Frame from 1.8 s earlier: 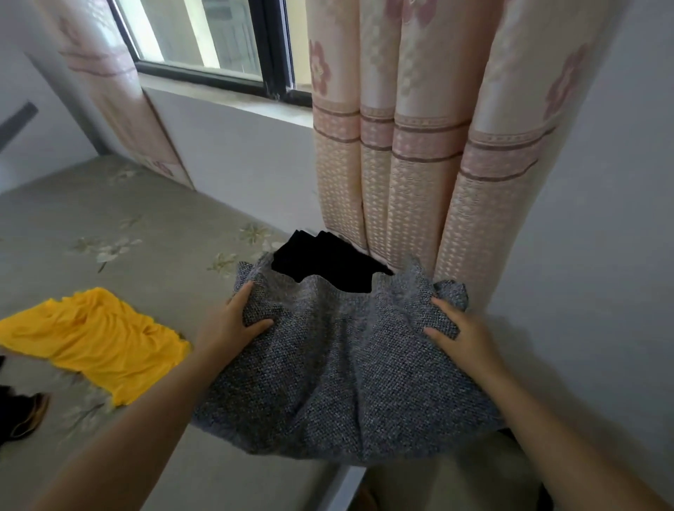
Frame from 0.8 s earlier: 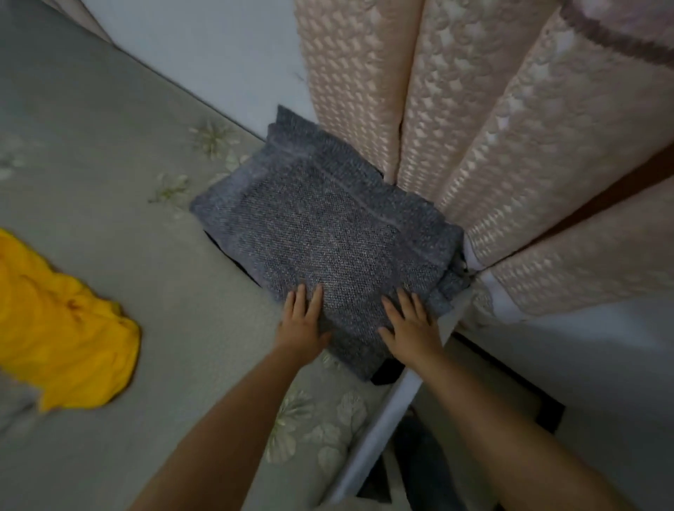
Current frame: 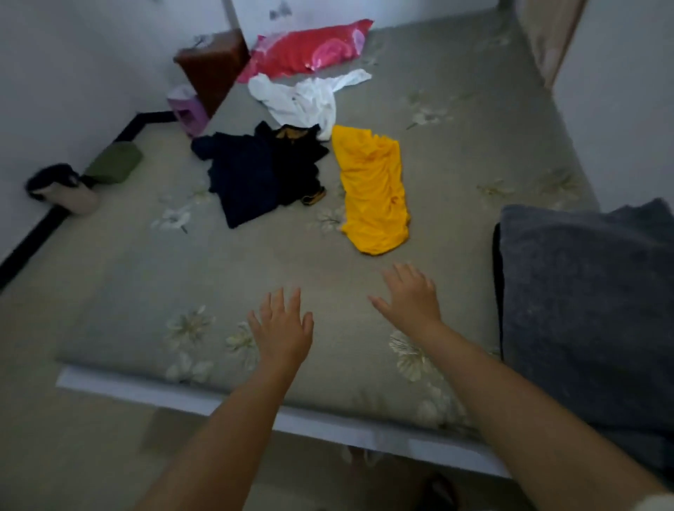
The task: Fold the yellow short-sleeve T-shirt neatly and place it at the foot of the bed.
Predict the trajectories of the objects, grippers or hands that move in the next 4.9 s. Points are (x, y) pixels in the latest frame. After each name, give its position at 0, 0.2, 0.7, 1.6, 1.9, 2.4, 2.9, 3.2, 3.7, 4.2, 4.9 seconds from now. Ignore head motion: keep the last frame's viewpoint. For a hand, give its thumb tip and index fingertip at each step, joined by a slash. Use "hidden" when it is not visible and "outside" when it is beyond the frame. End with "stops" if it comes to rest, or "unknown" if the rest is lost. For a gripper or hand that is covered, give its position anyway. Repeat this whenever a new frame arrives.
yellow short-sleeve T-shirt: (372, 190) (372, 190) (372, 190) (372, 190) (362, 209) (324, 275) (328, 272) (328, 281) (328, 280) (313, 256) (145, 178)
left hand: (306, 308)/(292, 281) (231, 334)/(215, 307) (149, 369)/(139, 346) (261, 275)/(262, 269) (260, 273)/(263, 266) (270, 303)/(280, 290) (290, 303)/(292, 306) (285, 303)/(292, 300) (274, 317)/(283, 315) (234, 254)/(262, 241) outside
right hand: (371, 319)/(388, 300) (313, 336)/(326, 310) (221, 347)/(239, 323) (340, 247)/(351, 239) (326, 250)/(340, 264) (280, 372)/(290, 363) (330, 381)/(319, 395) (341, 373)/(331, 388) (340, 355)/(336, 369) (323, 282)/(344, 287) outside

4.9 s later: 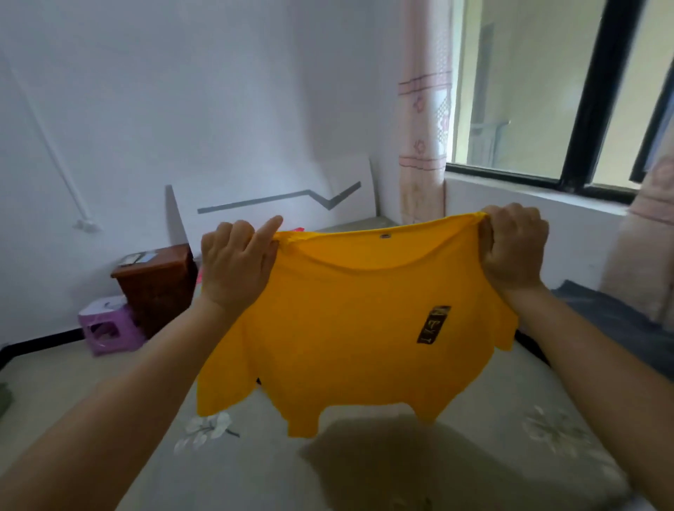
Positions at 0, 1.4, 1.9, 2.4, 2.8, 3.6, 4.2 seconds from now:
yellow short-sleeve T-shirt: (363, 327) (331, 459) (329, 482) (324, 473) (328, 482) (331, 472) (332, 498)
left hand: (273, 230)/(269, 214) (273, 400)/(260, 394) (299, 419)/(287, 419) (344, 412)/(334, 413) (356, 410)/(338, 411) outside outside
right hand: (487, 213)/(489, 217) (336, 373)/(345, 363) (374, 371)/(386, 371) (409, 369)/(407, 372) (415, 374)/(424, 363) outside outside

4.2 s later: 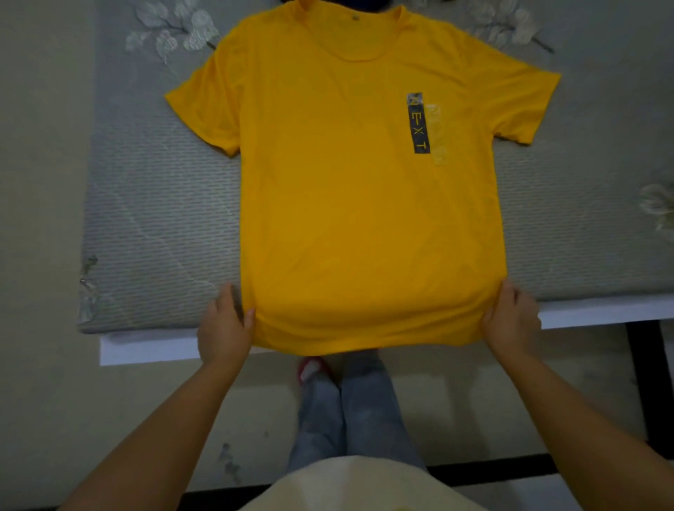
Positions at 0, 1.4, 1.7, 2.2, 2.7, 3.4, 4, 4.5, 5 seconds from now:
yellow short-sleeve T-shirt: (366, 184) (350, 161) (340, 146) (370, 158) (363, 176) (369, 161) (363, 182) (364, 202) (362, 149)
left hand: (250, 309)/(226, 286) (160, 93)/(126, 72) (193, 87)/(162, 56) (348, 128)/(341, 101) (382, 110)/(357, 117) (320, 170)/(297, 160) (277, 300)/(255, 270) (274, 354)/(252, 318) (235, 185)/(206, 171)
right hand: (497, 301)/(503, 290) (310, 110)/(325, 106) (309, 114)/(325, 112) (475, 114)/(504, 128) (514, 99)/(552, 97) (443, 186)/(451, 166) (469, 296)/(488, 265) (477, 338)/(487, 308) (517, 168)/(543, 153)

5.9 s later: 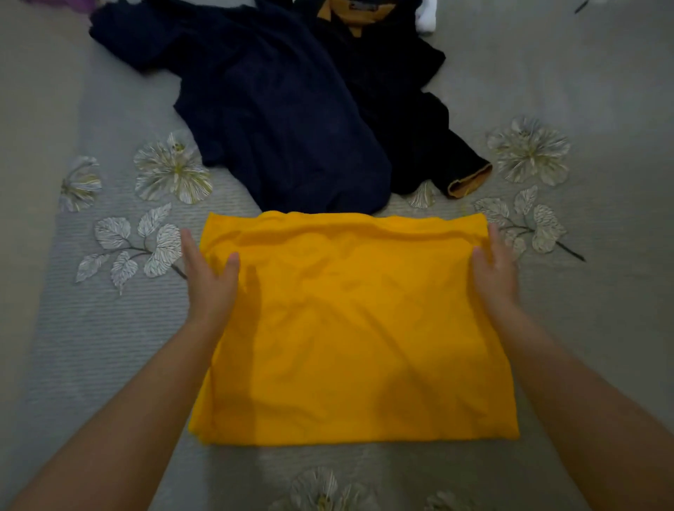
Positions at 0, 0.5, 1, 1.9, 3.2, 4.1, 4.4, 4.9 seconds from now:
yellow short-sleeve T-shirt: (353, 327) (348, 320) (365, 368) (384, 423) (313, 466) (294, 450) (297, 480) outside
left hand: (232, 251)/(185, 227) (225, 396)/(190, 377) (199, 494)/(187, 459) (438, 436)/(468, 393) (252, 413)/(264, 397) (270, 376)/(262, 306) (240, 433)/(233, 360) outside/(276, 454)
right hand: (475, 245)/(489, 223) (482, 373)/(517, 364) (526, 427)/(550, 421) (521, 495)/(569, 481) outside outside outside outside

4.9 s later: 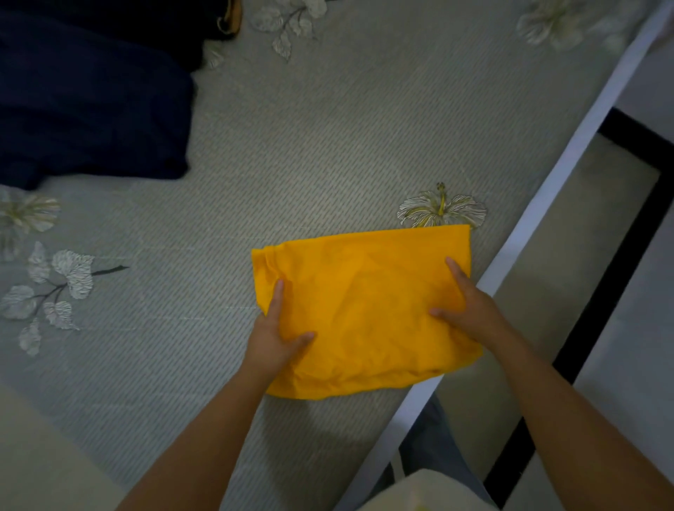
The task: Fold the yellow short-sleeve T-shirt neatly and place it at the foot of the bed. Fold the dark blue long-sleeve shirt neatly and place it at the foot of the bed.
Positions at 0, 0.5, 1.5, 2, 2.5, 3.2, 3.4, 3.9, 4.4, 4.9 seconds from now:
yellow short-sleeve T-shirt: (366, 311) (430, 318) outside outside outside outside stops
dark blue long-sleeve shirt: (93, 105) (93, 105) (93, 105) (93, 105) (93, 105) (93, 105) (93, 105) (93, 105) (93, 105) (72, 107)
left hand: (331, 336)/(278, 277) (373, 323)/(333, 266) outside outside outside outside outside (462, 268)/(392, 272) (205, 276)/(177, 292) (199, 286)/(181, 297)
right hand: (426, 308)/(444, 256) (487, 308)/(506, 253) outside outside outside outside outside (524, 133)/(482, 115) (225, 132)/(211, 105) (141, 157)/(145, 153)

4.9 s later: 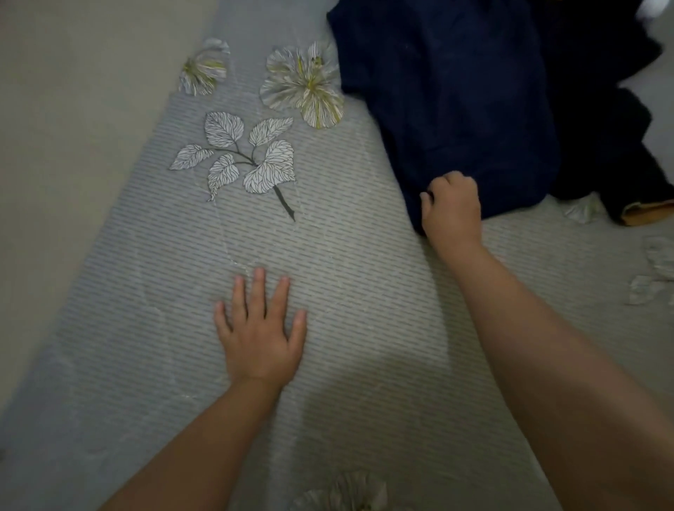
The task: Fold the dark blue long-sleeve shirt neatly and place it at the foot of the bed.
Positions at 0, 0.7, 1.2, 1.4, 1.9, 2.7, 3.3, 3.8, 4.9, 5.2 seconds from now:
dark blue long-sleeve shirt: (448, 95) (414, 280) (433, 328) (429, 353) (428, 398) hidden hidden outside (395, 296) (389, 323)
left hand: (299, 311)/(281, 285) (359, 411)/(362, 351) (328, 404)/(329, 393) (352, 426)/(340, 441) (325, 492)/(332, 501) unknown
right hand: (425, 187)/(430, 185) outside outside outside outside unknown

